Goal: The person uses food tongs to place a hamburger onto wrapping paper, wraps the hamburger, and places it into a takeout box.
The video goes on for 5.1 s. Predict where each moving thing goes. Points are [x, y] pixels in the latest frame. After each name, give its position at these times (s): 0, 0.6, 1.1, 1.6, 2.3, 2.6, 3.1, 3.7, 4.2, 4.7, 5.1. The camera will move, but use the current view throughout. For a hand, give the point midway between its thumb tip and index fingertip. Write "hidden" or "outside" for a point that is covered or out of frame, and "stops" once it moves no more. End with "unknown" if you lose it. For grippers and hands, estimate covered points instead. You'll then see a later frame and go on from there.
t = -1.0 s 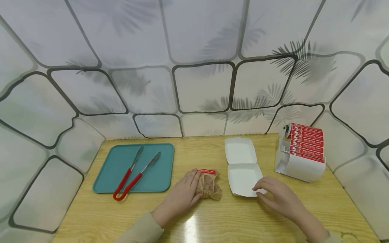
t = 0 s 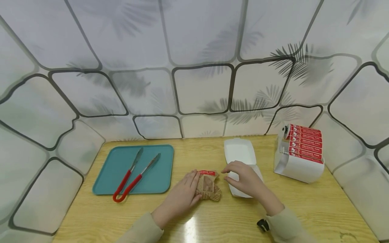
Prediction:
paper-wrapped hamburger: [208, 185] [207, 185] [207, 185] [204, 185] [203, 186] [204, 186] [215, 178] [245, 177] [247, 179] [244, 181] [244, 182]
right hand: [223, 176] [213, 177] [211, 181] [211, 182] [209, 184] [209, 185] [222, 179] [251, 176] [254, 177] [250, 180] [250, 181]

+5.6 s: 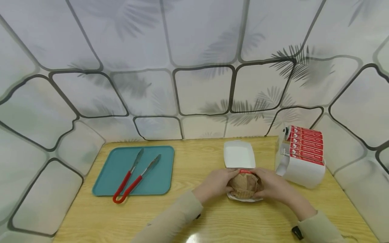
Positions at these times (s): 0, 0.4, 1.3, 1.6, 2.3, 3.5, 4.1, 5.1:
left hand: [237, 180] [234, 182] [236, 182] [235, 181] [231, 174] [222, 161] [221, 161] [220, 154]
right hand: [250, 183] [246, 185] [244, 183] [247, 180] [249, 173] [251, 158] [250, 158] [249, 152]

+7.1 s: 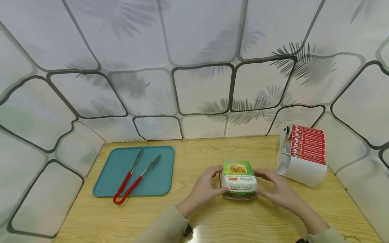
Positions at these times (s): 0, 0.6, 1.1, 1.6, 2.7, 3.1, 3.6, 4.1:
left hand: [226, 178] [227, 186] [230, 185] [229, 183] [231, 184] [230, 183] [232, 183] [227, 179]
right hand: [252, 180] [253, 185] [251, 186] [251, 186] [251, 186] [253, 186] [253, 188] [248, 181]

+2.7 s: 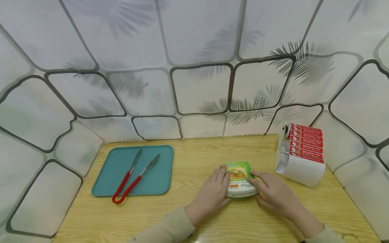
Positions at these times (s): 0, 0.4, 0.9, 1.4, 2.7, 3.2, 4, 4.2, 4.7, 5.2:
white and green clamshell takeout box: [240, 180] [241, 180] [241, 180] [236, 178] [233, 175] stops
left hand: [230, 183] [230, 182] [231, 182] [226, 179] [227, 173] stops
right hand: [250, 185] [251, 185] [252, 187] [247, 180] [242, 168] [234, 170] stops

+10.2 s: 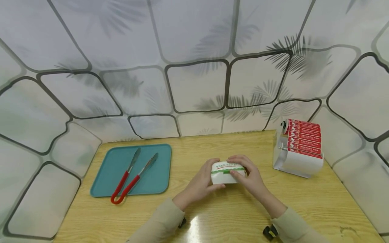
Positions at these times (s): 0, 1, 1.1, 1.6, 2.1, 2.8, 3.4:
left hand: [222, 171] [223, 173] [223, 174] [219, 176] [216, 176] [219, 184] unknown
right hand: [229, 166] [228, 168] [228, 169] [229, 176] [230, 178] [232, 182] unknown

